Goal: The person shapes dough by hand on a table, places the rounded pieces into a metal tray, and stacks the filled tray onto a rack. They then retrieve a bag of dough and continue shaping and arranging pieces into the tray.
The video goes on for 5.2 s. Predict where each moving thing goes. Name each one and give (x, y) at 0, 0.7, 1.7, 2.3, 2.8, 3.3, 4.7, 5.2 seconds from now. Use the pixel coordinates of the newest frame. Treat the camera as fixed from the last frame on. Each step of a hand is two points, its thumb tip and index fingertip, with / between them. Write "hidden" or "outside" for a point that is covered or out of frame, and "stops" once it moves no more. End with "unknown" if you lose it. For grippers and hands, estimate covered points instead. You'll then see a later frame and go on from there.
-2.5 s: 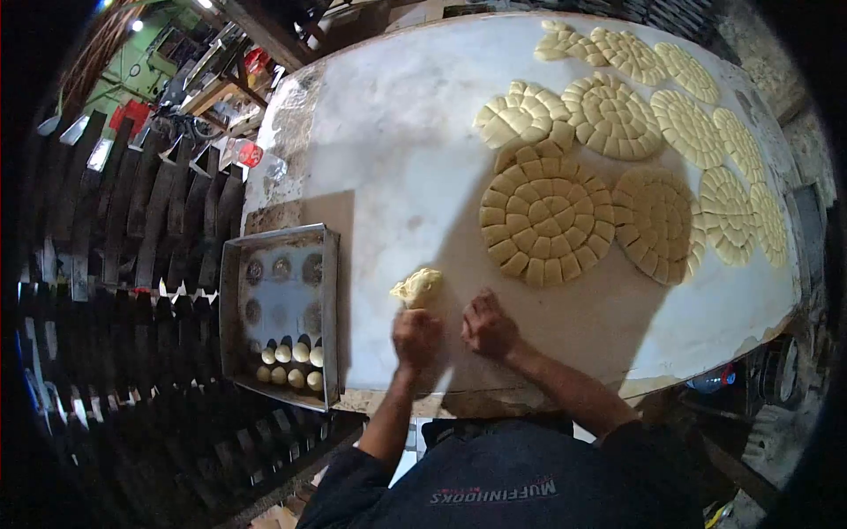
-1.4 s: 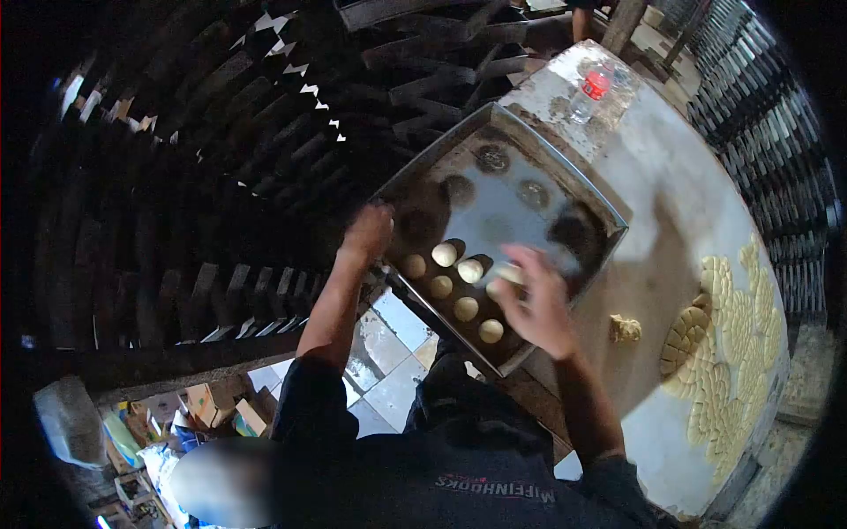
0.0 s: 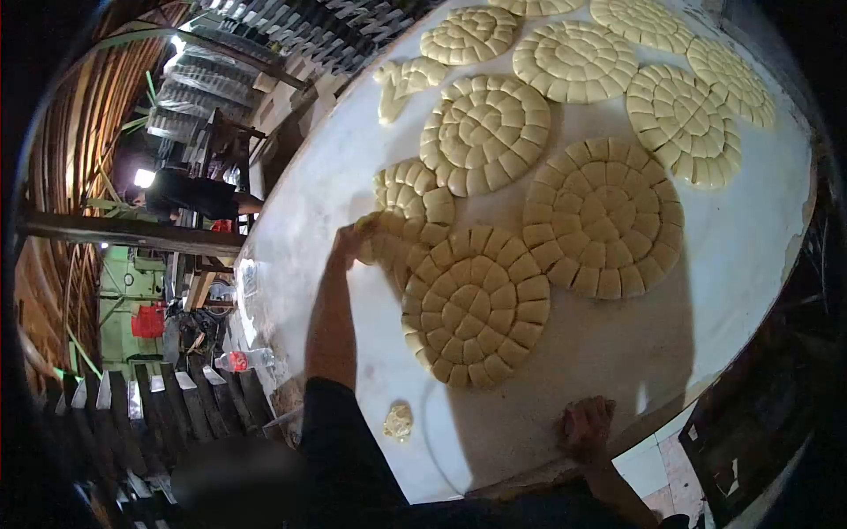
small dough ball: (367, 235) (414, 487) (465, 476) (402, 476) (392, 512) (316, 498) stops
small dough ball: (384, 246) (450, 471) (507, 461) (502, 412) (508, 435) (325, 490) stops
small dough ball: hidden hidden hidden hidden hidden hidden (353, 346) (383, 512)
small dough ball: hidden hidden hidden hidden hidden hidden (365, 352) (406, 513)
left hand: (372, 224)/(372, 229) (407, 506)/(392, 497) (456, 477)/(453, 472) (405, 472)/(401, 468) (379, 525)/(369, 513) (308, 503)/(299, 497) (358, 344)/(353, 348) (391, 514)/(378, 514)
right hand: (563, 418)/(571, 414) (422, 505)/(427, 495) (485, 478)/(477, 465) (474, 436)/(470, 427) (477, 446)/(484, 443) (319, 512)/(311, 505) (559, 421)/(568, 416) (404, 520)/(411, 505)

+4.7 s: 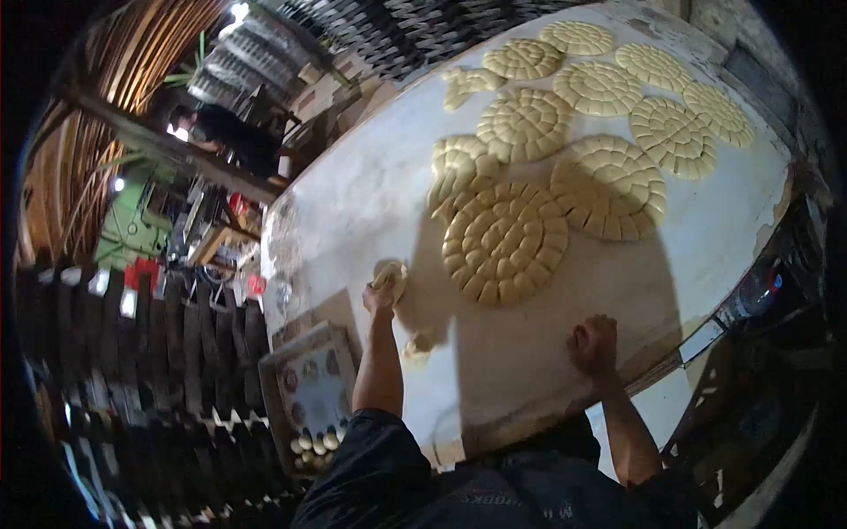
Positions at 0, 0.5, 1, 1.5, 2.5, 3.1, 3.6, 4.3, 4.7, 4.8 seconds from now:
small dough ball: (386, 276) (399, 423) (407, 432) (420, 419) (420, 427) (431, 414) (435, 427) (400, 387) (378, 444) (336, 423)
small dough ball: (396, 284) (441, 406) (549, 386) (536, 362) (489, 376) (464, 399) (532, 387) (500, 344) (509, 372) (441, 387)
left hand: (393, 273)/(384, 281) (402, 431)/(387, 431) (427, 421)/(414, 416) (439, 406)/(436, 398) (420, 427)/(421, 418) (432, 411)/(431, 398) (446, 415)/(436, 395) (410, 384)/(404, 379) (379, 451)/(368, 433) (338, 432)/(326, 418)
right hand: (576, 333)/(583, 331) (421, 430)/(431, 412) (530, 388)/(535, 373) (516, 375)/(507, 359) (449, 376)/(453, 377) (421, 398)/(439, 396) (509, 387)/(511, 380) (472, 358)/(472, 350) (475, 378)/(480, 377) (409, 395)/(416, 390)

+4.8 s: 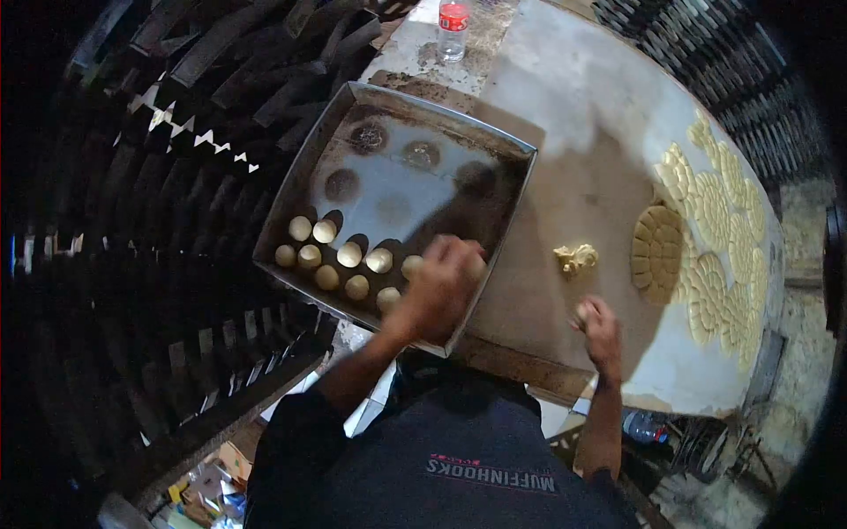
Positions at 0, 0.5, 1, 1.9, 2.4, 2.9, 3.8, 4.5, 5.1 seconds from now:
small dough ball: (466, 267) (431, 242) stops
small dough ball: (582, 315) (457, 255) stops
small dough ball: hidden hidden (649, 171) (588, 175) (559, 340) (512, 329) (506, 324) (415, 259) (365, 226)
small dough ball: hidden hidden hidden (570, 176) (587, 348) (607, 370) (606, 343) (578, 313) hidden
left hand: (471, 284)/(475, 256) (456, 238)/(451, 190) (660, 173)/(649, 164) (607, 181)/(590, 167) (565, 339)/(560, 326) (532, 328)/(532, 320) (526, 315)/(528, 308) (429, 276)/(433, 248) (524, 221)/(523, 173)
right hand: (585, 310)/(581, 306) (534, 292)/(544, 279) (638, 356)/(642, 357) (645, 355)/(643, 356) (602, 364)/(614, 354) (623, 363)/(627, 358) (607, 345)/(611, 334) (577, 310)/(574, 304) (567, 293)/(573, 283)

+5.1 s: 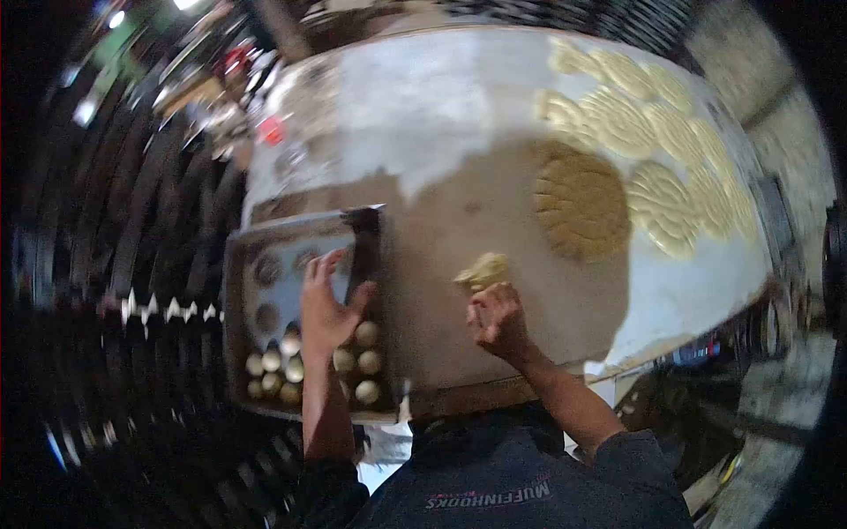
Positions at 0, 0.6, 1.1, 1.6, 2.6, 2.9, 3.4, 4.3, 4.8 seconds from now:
small dough ball: hidden (549, 137) (492, 160) (473, 313) (433, 391) (448, 363) (508, 343) (471, 320) (441, 366)
small dough ball: hidden hidden (498, 175) (483, 339) (469, 357) (602, 330) (552, 336) (541, 295) (472, 345)
small dough wedge: hidden hidden (500, 162) (485, 264) (474, 220) stops
left hand: (374, 290)/(350, 252) (567, 135)/(552, 138) (506, 160)/(492, 163) (482, 316)/(480, 308) (442, 398)/(419, 389) (458, 371)/(440, 364) (524, 339)/(515, 336) (485, 315)/(483, 309) (465, 360)/(465, 343)
right hand: (471, 319)/(472, 307) (620, 312)/(624, 311) (621, 311)/(624, 313) (515, 351)/(482, 362) (467, 377)/(468, 356) (592, 339)/(602, 317) (544, 343)/(549, 323) (528, 294)/(530, 284) (472, 336)/(471, 335)

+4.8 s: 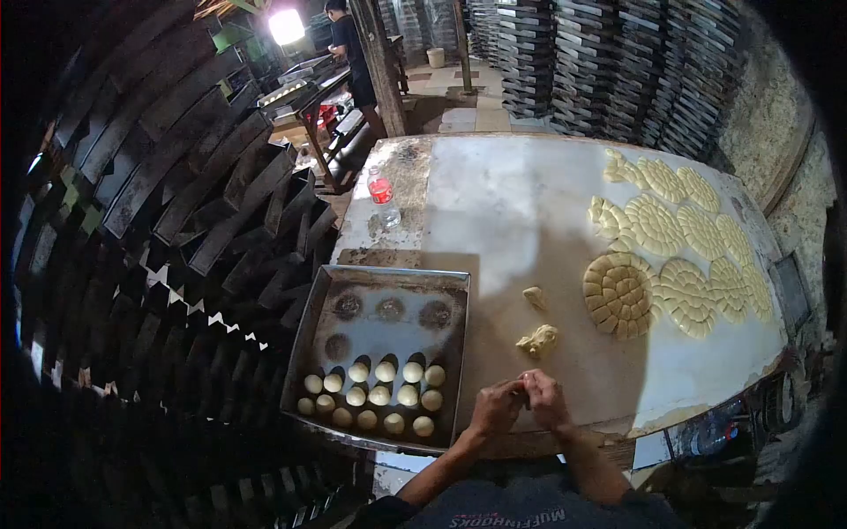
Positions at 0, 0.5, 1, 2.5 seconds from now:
small dough ball: (504, 399) (573, 399) (503, 419) (309, 357)
small dough ball: (531, 385) (602, 377) (618, 393) (339, 352)
left hand: (526, 394)/(527, 381) (586, 390)/(583, 387) (516, 410)/(518, 399) (311, 384)/(297, 360)
right hand: (533, 376)/(530, 379) (592, 372)/(602, 372) (604, 399)/(605, 390) (346, 365)/(340, 353)

